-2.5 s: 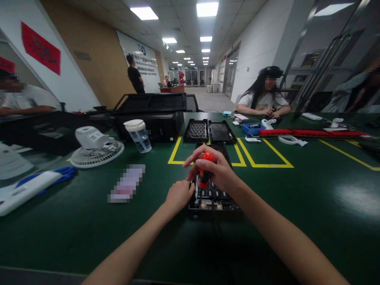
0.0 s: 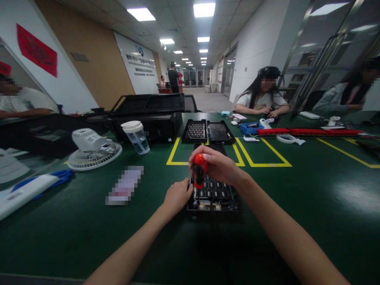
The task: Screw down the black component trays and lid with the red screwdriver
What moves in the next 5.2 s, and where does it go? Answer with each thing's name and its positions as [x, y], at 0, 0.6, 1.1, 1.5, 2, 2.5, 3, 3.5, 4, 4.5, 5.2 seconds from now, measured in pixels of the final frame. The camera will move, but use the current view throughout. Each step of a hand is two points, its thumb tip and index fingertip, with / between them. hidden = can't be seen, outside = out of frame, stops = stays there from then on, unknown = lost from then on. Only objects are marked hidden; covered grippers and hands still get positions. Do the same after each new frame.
right hand: [204, 156]/[194, 160] [202, 161]/[194, 161] [204, 160]/[204, 158] [207, 157]/[210, 156] [206, 155]/[213, 153] [202, 158]/[210, 151] [200, 161]/[201, 151] [199, 160]/[199, 155] [199, 156]/[193, 156] [203, 153]/[196, 162] [205, 150]/[196, 158]

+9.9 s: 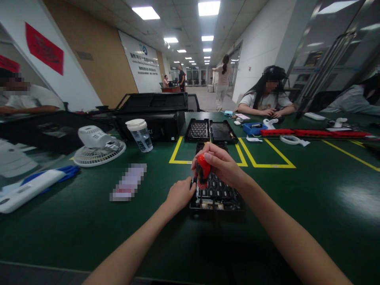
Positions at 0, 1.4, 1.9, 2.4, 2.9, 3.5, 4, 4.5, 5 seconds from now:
right hand: [205, 156]/[206, 160] [204, 157]/[208, 160] [203, 160]/[209, 160] [201, 165]/[208, 159] [200, 162]/[194, 159] [206, 153]/[199, 157] [213, 150]/[200, 157] [212, 154]/[200, 158] [212, 159]/[201, 159]

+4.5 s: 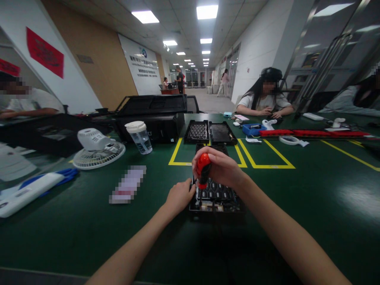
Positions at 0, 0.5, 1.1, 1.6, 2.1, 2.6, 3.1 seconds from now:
right hand: [210, 156]/[199, 160] [210, 161]/[200, 161] [207, 163]/[207, 160] [205, 164]/[211, 162] [203, 162]/[211, 161] [204, 159]/[214, 159] [204, 159]/[215, 160]

